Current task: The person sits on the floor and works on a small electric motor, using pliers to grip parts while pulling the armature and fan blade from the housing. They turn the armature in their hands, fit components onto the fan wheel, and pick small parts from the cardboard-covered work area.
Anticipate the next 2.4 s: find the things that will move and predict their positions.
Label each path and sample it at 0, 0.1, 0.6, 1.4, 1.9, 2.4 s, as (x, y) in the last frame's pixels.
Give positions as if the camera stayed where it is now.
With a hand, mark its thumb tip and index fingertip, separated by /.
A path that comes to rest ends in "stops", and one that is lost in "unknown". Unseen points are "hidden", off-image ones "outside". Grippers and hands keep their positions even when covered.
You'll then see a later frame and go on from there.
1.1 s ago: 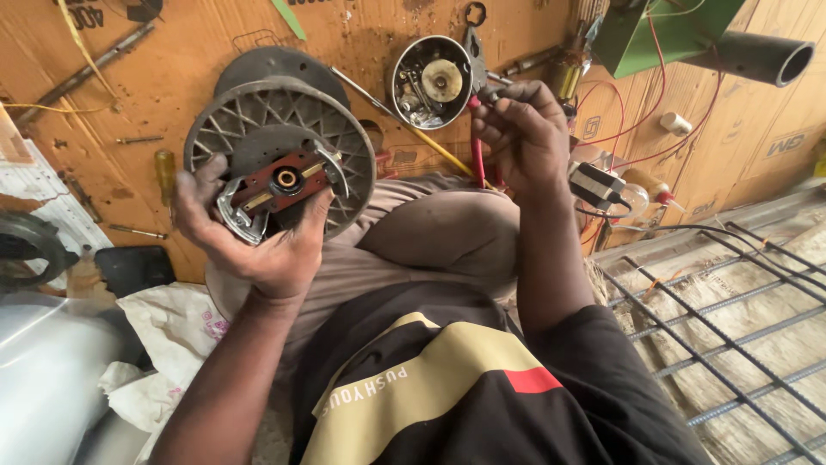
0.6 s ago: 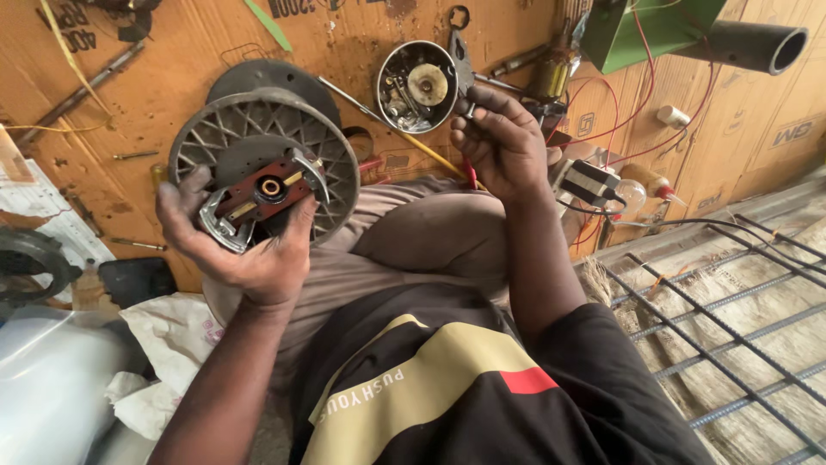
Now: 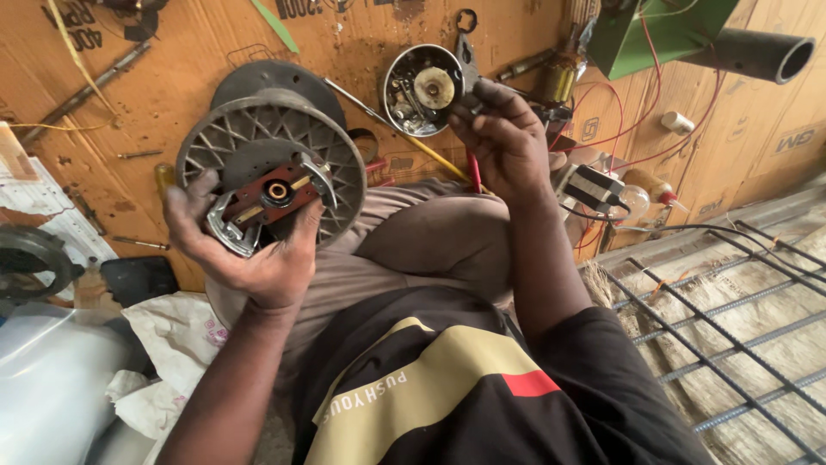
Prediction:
small thin screw: hidden hidden hidden hidden (454, 66) (463, 111)
right hand: (484, 116)/(483, 89) (483, 99)/(481, 80) (418, 67)/(418, 59) (407, 62)/(403, 56) (459, 70)/(462, 55) (469, 118)/(471, 97)

